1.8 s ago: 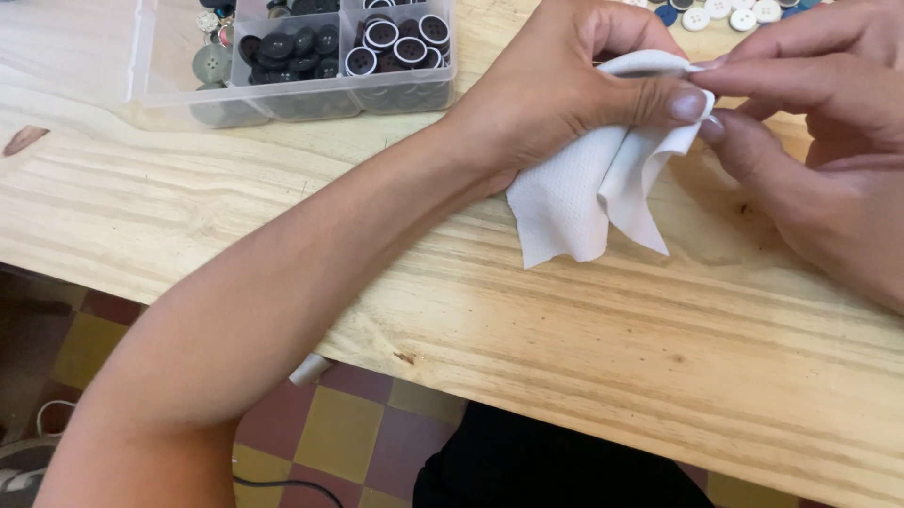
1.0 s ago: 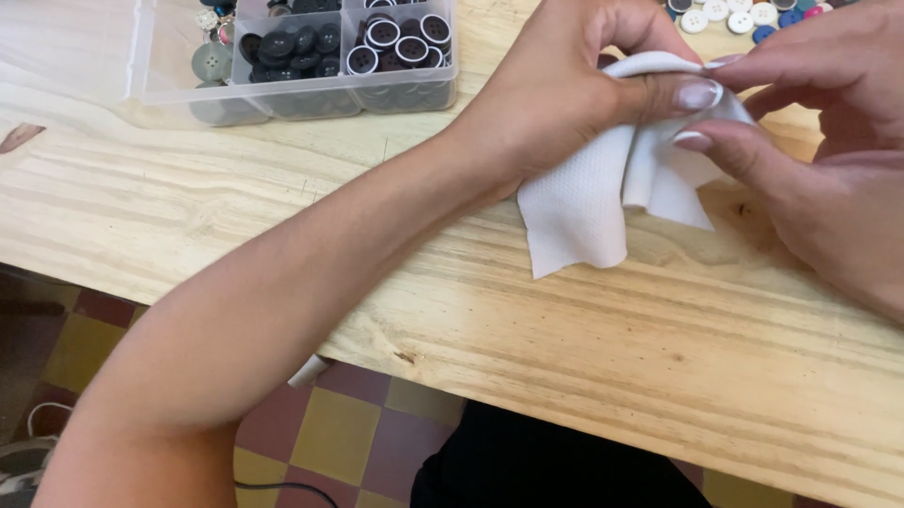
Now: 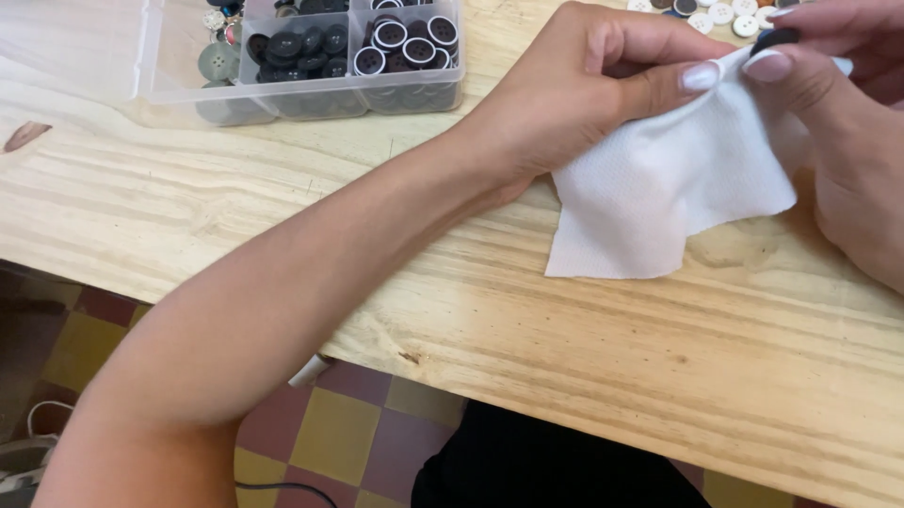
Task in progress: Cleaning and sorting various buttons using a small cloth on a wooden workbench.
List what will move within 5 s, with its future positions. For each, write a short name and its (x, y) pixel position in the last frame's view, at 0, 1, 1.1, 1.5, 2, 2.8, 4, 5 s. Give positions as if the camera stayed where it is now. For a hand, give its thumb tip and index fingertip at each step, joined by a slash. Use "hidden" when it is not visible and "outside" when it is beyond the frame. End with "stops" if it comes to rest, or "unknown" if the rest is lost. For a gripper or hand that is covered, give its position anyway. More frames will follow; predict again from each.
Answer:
white cloth: (675, 167) (663, 189) (658, 184) (684, 176) (662, 185) (652, 182) (633, 175) (624, 178)
black button: (775, 40) (694, 102) (689, 103) (729, 78) (693, 108) hidden hidden hidden
left hand: (719, 79)/(748, 65) (715, 73)/(717, 96) (704, 73)/(713, 88) (706, 62)/(715, 78) (700, 72)/(716, 83) (720, 103)/(710, 89) (729, 107)/(717, 98) (705, 66)/(710, 76)
right hand: (758, 56)/(795, 24) (700, 105)/(701, 108) (706, 104)/(697, 94) (729, 79)/(738, 69) (711, 84)/(696, 101) (731, 64)/(720, 86) (708, 79)/(727, 82) (710, 93)/(731, 64)

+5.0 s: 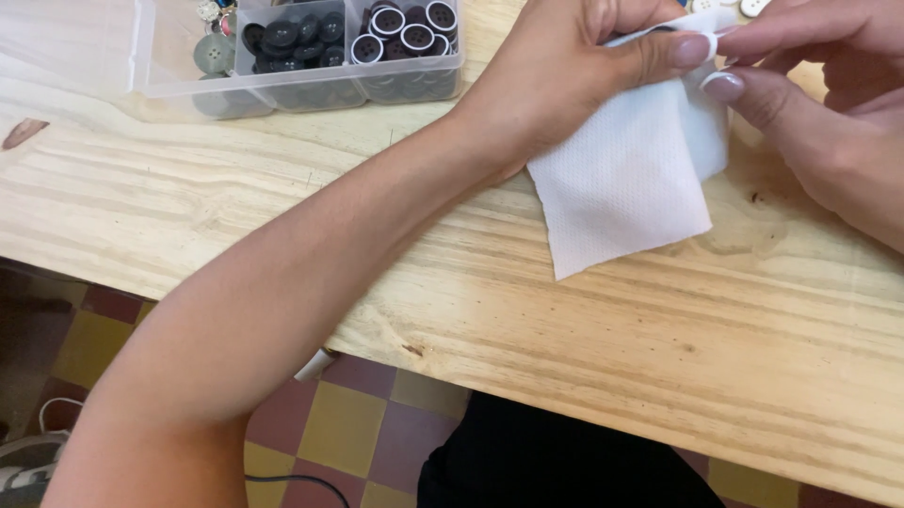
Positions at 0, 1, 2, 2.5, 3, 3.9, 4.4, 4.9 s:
white cloth: (629, 162) (635, 185) (620, 148) (659, 146) (678, 146) (657, 131) (652, 160) (653, 152)
black button: hidden (666, 92) (695, 59) (690, 77) (724, 45) (694, 57) (690, 90) (709, 66)
left hand: (711, 42)/(717, 54) (689, 136)/(641, 68) (694, 66)/(666, 48) (708, 53)/(666, 77) (719, 55)/outside (702, 44)/(692, 36) (695, 85)/(698, 66) (715, 56)/(707, 58)
right hand: (716, 74)/(738, 42) (680, 87)/(685, 13) (687, 86)/(665, 15) (701, 65)/(714, 28) (748, 52)/(749, 22) (737, 136)/(796, 104) (723, 54)/(746, 43) (695, 79)/(738, 72)

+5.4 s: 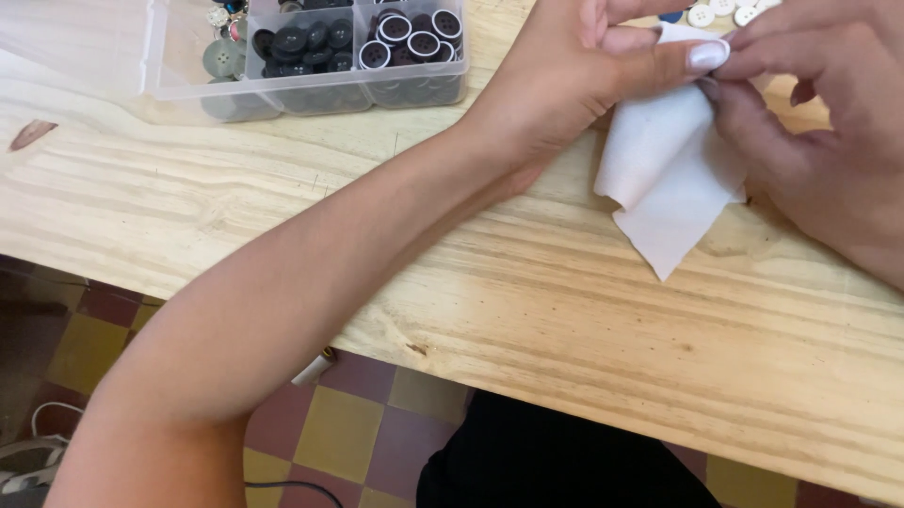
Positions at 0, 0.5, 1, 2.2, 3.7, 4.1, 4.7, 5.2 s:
white cloth: (667, 155) (665, 158) (658, 167) (651, 168) (662, 131) (659, 132) (655, 162) (649, 181)
black button: (705, 79) (684, 76) hidden (719, 188) (676, 286) (678, 285) (726, 173) (719, 96)
left hand: (714, 59)/outside (687, 51)/(681, 25) (728, 101)/(715, 16) (716, 85)/(709, 33) (673, 55)/outside (670, 56)/outside (722, 87)/outside (726, 109)/(712, 66)
right hand: (712, 67)/(732, 53) (700, 71)/(689, 80) (744, 71)/(767, 64) (741, 86)/(735, 63) (693, 287)/(666, 273) (693, 281)/(676, 264) (724, 197)/(742, 154) (742, 84)/(764, 79)

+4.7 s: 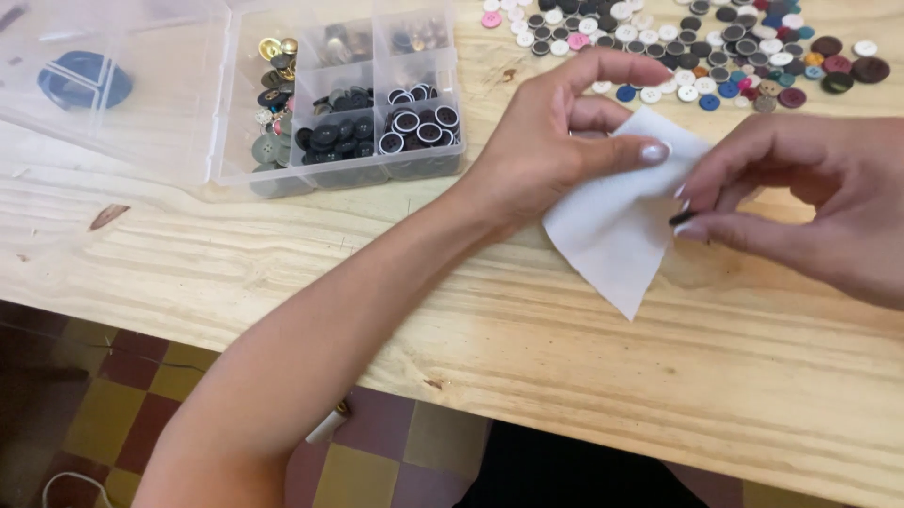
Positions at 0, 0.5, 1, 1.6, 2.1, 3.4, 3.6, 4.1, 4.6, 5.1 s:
white cloth: (621, 212) (620, 226) (617, 228) (616, 238) (614, 236) (613, 243) (622, 245) (606, 244) stops
black button: (682, 217) (667, 157) hidden hidden hidden hidden hidden hidden hidden hidden
left hand: (662, 154)/(660, 80) (670, 168)/(658, 135) (668, 171)/(638, 144) (679, 182)/(656, 149) (666, 182)/(640, 140) (674, 190)/(666, 155) (671, 188)/(683, 156) (663, 177)/(650, 146) (671, 194)/(672, 154) (672, 195)/(664, 154)
right hand: (684, 236)/(692, 202) (684, 147)/(698, 144) (664, 175)/(722, 100) (683, 172)/(703, 147) (686, 167)/(678, 175) (683, 186)/(678, 169) (677, 185)/(681, 161) (680, 178)/(672, 171) (676, 184)/(667, 165) (679, 179)/(665, 167)

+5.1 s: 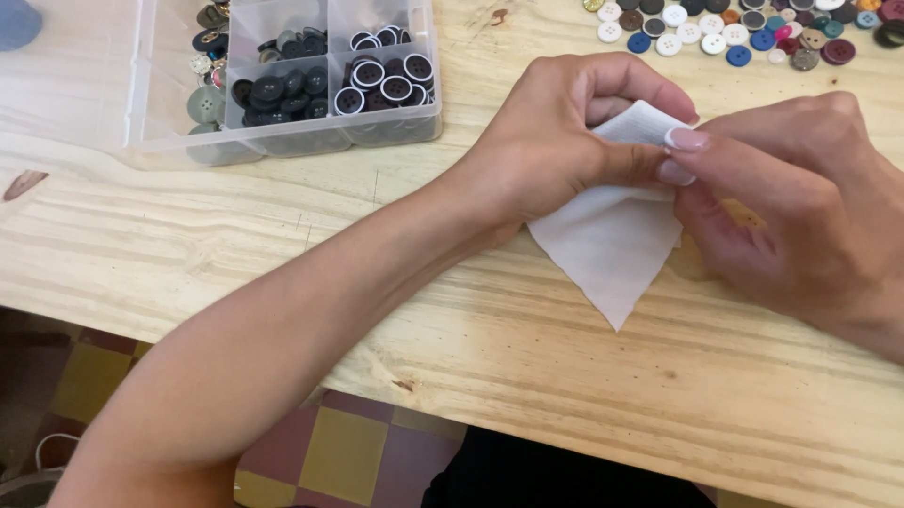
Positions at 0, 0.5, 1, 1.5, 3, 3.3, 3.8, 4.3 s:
white cloth: (610, 229) (624, 232) (619, 230) (631, 232) (621, 227) (640, 221) (638, 223) (637, 238)
black button: hidden hidden hidden hidden (675, 154) (866, 69) outside outside
left hand: (693, 172)/(686, 120) (700, 176)/(700, 121) (697, 168)/(681, 118) (678, 165)/(684, 117) (668, 153)/(672, 119) (660, 183)/(682, 127) (666, 192)/(690, 142) (667, 193)/(704, 152)
right hand: (699, 151)/(688, 137) (688, 159)/(701, 128) (684, 150)/(694, 124) (696, 156)/(695, 127) (697, 132)/(698, 130) (882, 75)/outside outside outside

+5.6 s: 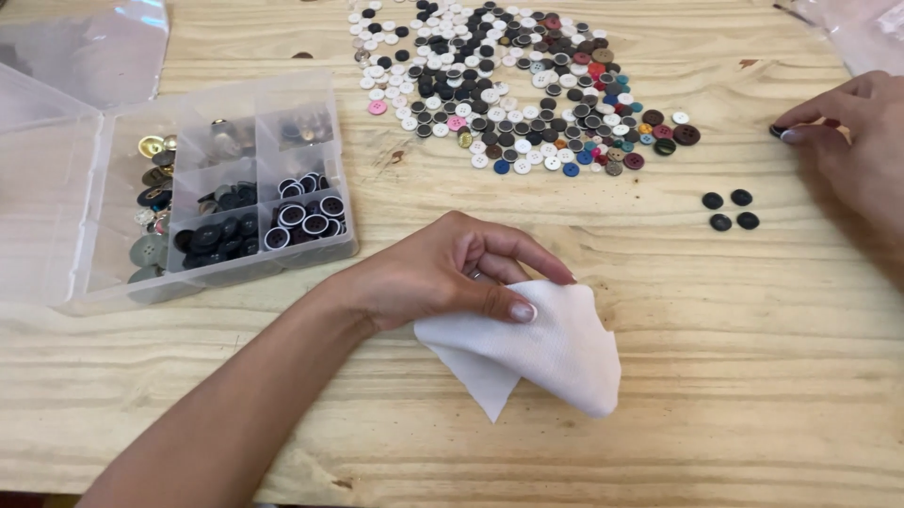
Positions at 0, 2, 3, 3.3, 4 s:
white cloth: (525, 343) (602, 322) (578, 323) stops
left hand: (531, 316)/(566, 279) (579, 314)/(618, 248) (558, 321)/(597, 266) stops
right hand: (796, 122)/(780, 122) (661, 59)/(633, 37) (533, 92)/(514, 88) (555, 70)/(546, 67) (516, 80)/(527, 81)

